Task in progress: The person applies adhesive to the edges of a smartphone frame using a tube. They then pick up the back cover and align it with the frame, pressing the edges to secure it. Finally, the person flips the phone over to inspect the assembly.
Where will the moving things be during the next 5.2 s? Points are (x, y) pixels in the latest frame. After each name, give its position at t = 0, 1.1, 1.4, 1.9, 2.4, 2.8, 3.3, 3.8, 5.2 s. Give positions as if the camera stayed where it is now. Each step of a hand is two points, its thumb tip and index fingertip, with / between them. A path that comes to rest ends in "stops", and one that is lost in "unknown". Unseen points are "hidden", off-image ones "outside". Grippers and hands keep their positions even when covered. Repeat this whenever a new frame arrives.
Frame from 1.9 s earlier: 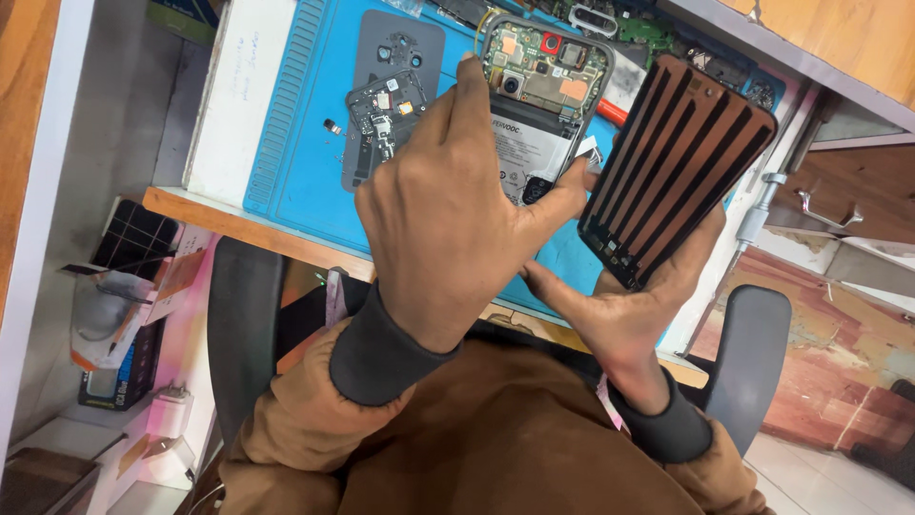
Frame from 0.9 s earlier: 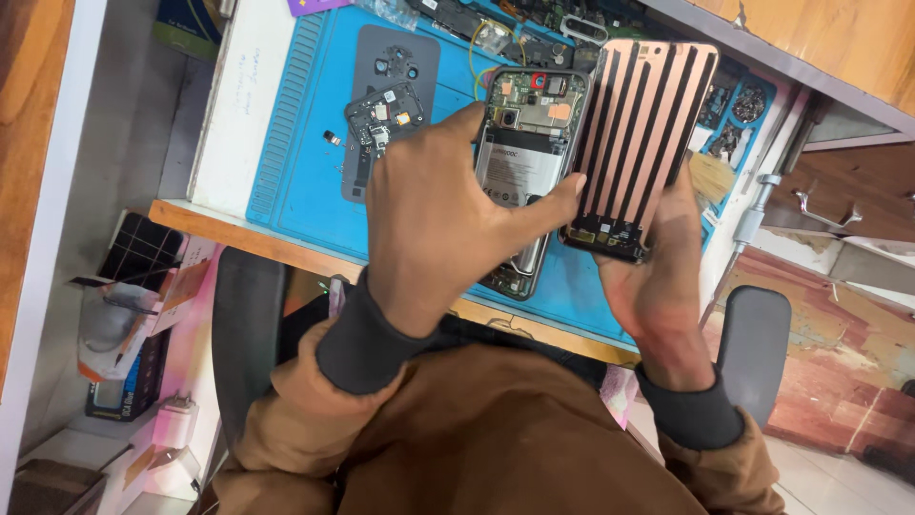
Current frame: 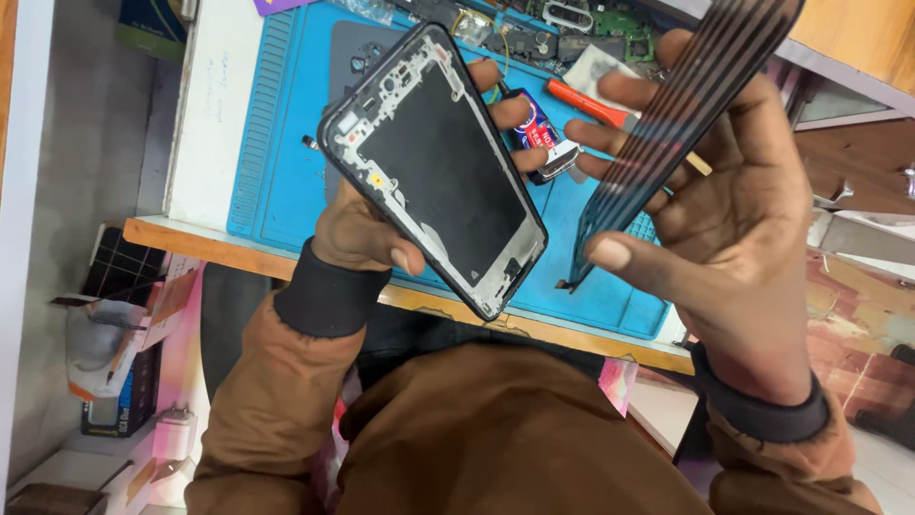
smartphone frame with battery and circuit boards: (436, 172) (468, 153) (466, 152) (464, 156) (464, 153) (467, 152) (477, 147) (526, 154) (652, 148)
phone panel with copper and black stripes: (679, 122) (541, 152) (527, 150) (511, 156) (510, 155) (504, 157) (502, 154) (532, 156) (766, 126)
left hand: (421, 262)/(472, 64) (469, 229)/(484, 89) (468, 232)/(484, 108) (469, 234)/(473, 131) (467, 226)/(472, 127) (470, 221)/(475, 114) (479, 214)/(485, 107) (535, 197)/(525, 77) (691, 201)/(576, 76)
right hand: (598, 249)/(686, 59) (509, 260)/(549, 105) (491, 256)/(532, 98) (489, 268)/(541, 101) (493, 270)/(538, 103) (490, 269)/(533, 104) (486, 250)/(531, 92) (538, 233)/(538, 97) (741, 173)/(697, 138)

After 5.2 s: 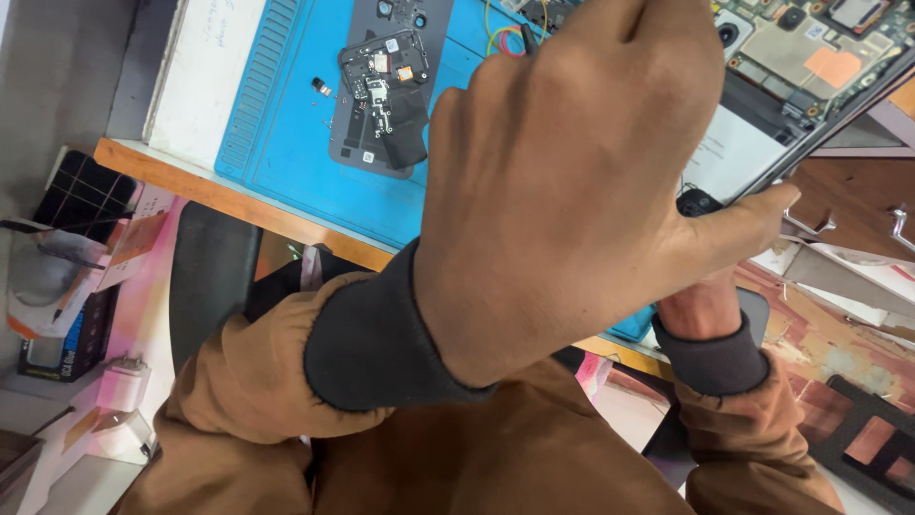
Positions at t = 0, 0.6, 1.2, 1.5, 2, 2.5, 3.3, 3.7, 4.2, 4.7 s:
smartphone frame with battery and circuit boards: (743, 129) (612, 95) (458, 79) (493, 95) (667, 113) (661, 139) (659, 129) (662, 130) (656, 134) (598, 149)
phone panel with copper and black stripes: (829, 129) (737, 108) (598, 141) (507, 117) stops
left hand: (770, 194)/(675, 35) (642, 144)/outside (476, 74)/outside (540, 96)/(483, 5) (725, 155)/outside (616, 245)/(618, 111) (609, 279)/(601, 118) (617, 273)/(617, 105) (628, 279)/(609, 88) (591, 215)/(538, 68)
right hand: (769, 179)/(727, 138) (747, 197)/(679, 144) (622, 167)/(616, 112) (590, 193)/(656, 118) (763, 171)/(603, 111) (788, 162)/(632, 103) (757, 205)/(627, 127) (754, 211)/(626, 132) (768, 187)/(624, 119) (743, 165)/(601, 104)

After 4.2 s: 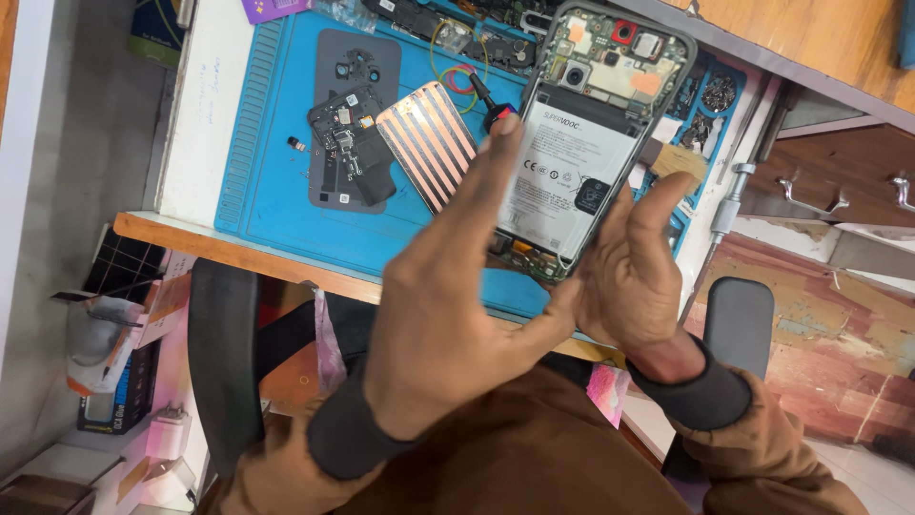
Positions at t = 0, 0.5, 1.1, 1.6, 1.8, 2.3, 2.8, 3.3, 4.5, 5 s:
smartphone frame with battery and circuit boards: (583, 147) (523, 169) (548, 165) (573, 180) (578, 178) (573, 179) (580, 176) (560, 176) (544, 182) (541, 180)
left hand: (559, 282)/(492, 119) (503, 228)/(434, 112) (495, 290)/(507, 264) (492, 302)/(510, 267) (498, 302)/(513, 260) (495, 304)/(508, 271) (506, 301)/(511, 269) (531, 299)/(534, 269) (524, 302)/(529, 278) (511, 308)/(530, 276)
right hand: (687, 182)/(558, 139) (647, 166)/(522, 129) (623, 168)/(513, 139) (644, 201)/(519, 127) (651, 210)/(524, 133) (653, 206)/(508, 147) (661, 207)/(519, 136) (636, 192)/(507, 141) (611, 200)/(496, 155) (612, 201)/(493, 163)

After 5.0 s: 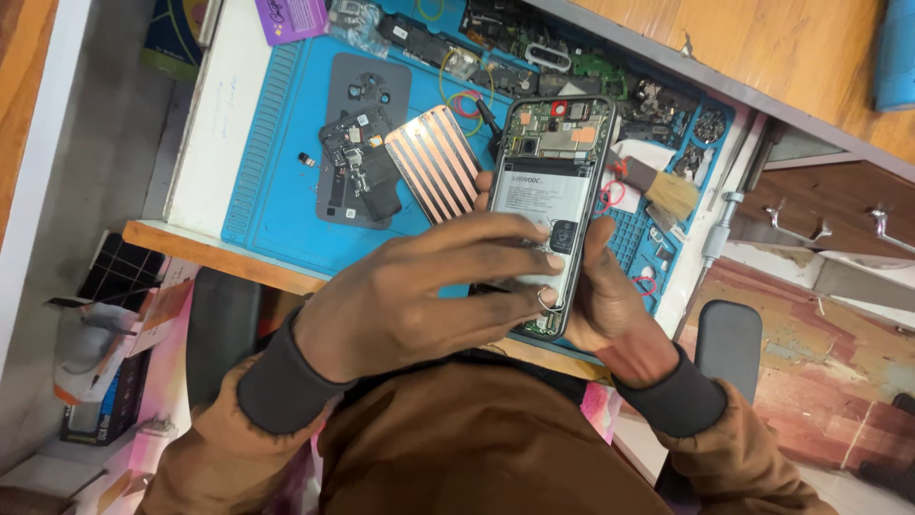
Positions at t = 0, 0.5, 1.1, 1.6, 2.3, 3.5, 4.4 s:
smartphone frame with battery and circuit boards: (548, 209) (554, 204) (547, 202) (521, 213) (530, 210) (463, 351) (365, 191)
left hand: (517, 329)/(537, 300) (540, 313)/(550, 287) (547, 327)/(574, 320) (549, 328)/(578, 343) (549, 340)/(591, 329) (422, 462)/(514, 312) (290, 208)/(407, 117)
right hand: (615, 231)/(499, 188) (630, 210)/(505, 177) (620, 213)/(514, 211) (590, 240)/(521, 224) (596, 237)/(509, 215) (580, 296)/(528, 311) (734, 169)/(734, 169)

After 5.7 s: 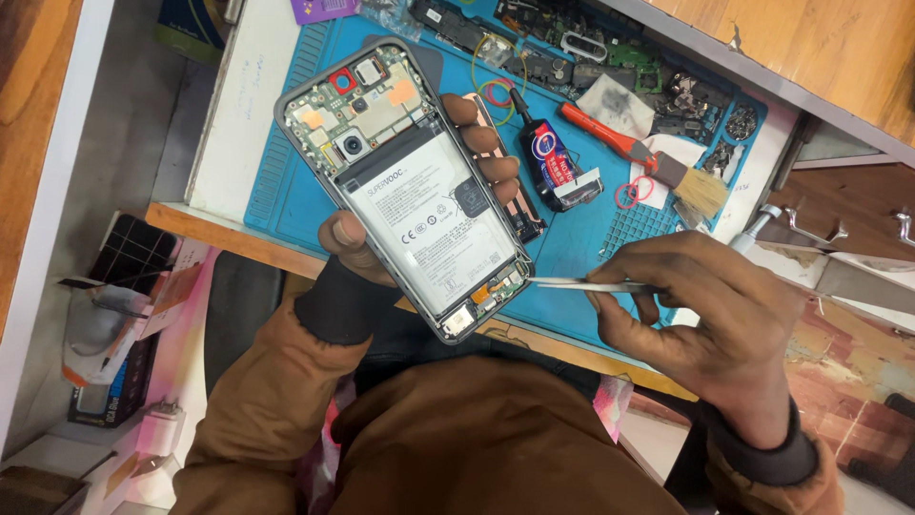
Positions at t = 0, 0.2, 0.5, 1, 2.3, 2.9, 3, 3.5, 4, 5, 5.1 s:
smartphone frame with battery and circuit boards: (405, 193) (408, 199) (410, 196) (433, 201) (425, 214) (350, 224) (370, 208) (566, 221) (606, 304) (457, 256) (359, 209)
metal tweezers: (598, 286) (594, 278) (591, 278) (594, 277) (591, 291) (723, 227) (723, 227) hidden hidden hidden hidden
left hand: (352, 227)/(460, 115) (356, 239)/(466, 120) (371, 250)/(472, 119) (405, 255)/(496, 133) (369, 244)/(490, 140) (292, 279)/(424, 155) (342, 284)/(433, 132) (599, 306)/(540, 147) (499, 319)/(562, 198) (344, 295)/(487, 140) (264, 279)/(410, 100)
right hand: (600, 285)/(608, 269) (593, 278)/(612, 261) (598, 275)/(611, 267) (603, 277)/(616, 269) (592, 293)/(608, 279) (738, 168)/(753, 167) (732, 163)/(749, 168) (562, 329)/(557, 235) (710, 350)/(527, 363) (575, 257)/(554, 254) (571, 236)/(563, 236)

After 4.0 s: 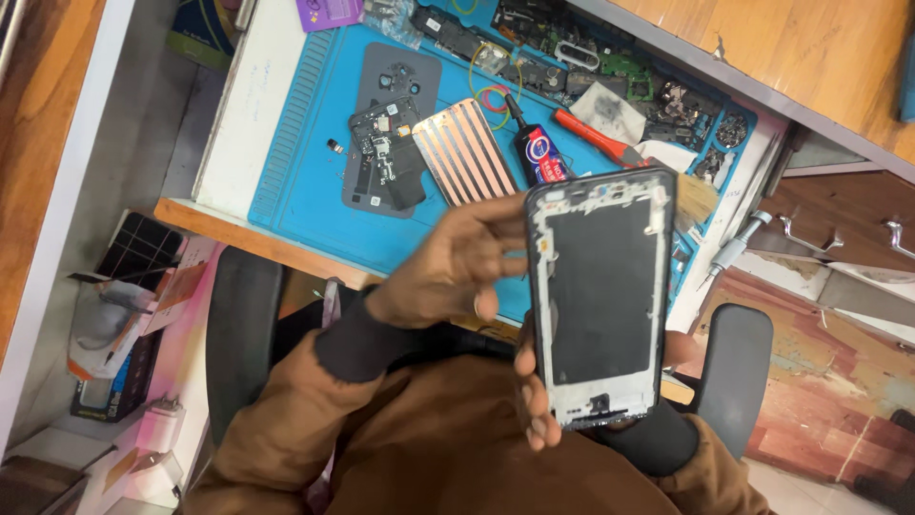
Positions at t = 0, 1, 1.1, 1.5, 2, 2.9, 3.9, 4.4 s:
smartphone frame with battery and circuit boards: (600, 298) (455, 245) (362, 199) (300, 168) (288, 157) (312, 150) (313, 151) (358, 148)
phone panel with copper and black stripes: (469, 164) (469, 164) (469, 164) (469, 164) (455, 196) (477, 218) (495, 234) (531, 220)
left hand: (494, 306)/(558, 193) (345, 280)/(486, 135) (268, 264)/(412, 96) (230, 252)/(358, 74) (218, 231)/(354, 71) (241, 211)/(370, 66) (247, 208)/(372, 71) (288, 185)/(421, 77)
right hand: (702, 344)/(523, 354) (572, 254)/(552, 253) (568, 234)/(560, 234) (457, 220)/(486, 141) (451, 198)/(456, 123) (463, 205)/(489, 135) (551, 236)/(542, 166) (612, 213)/(535, 183)

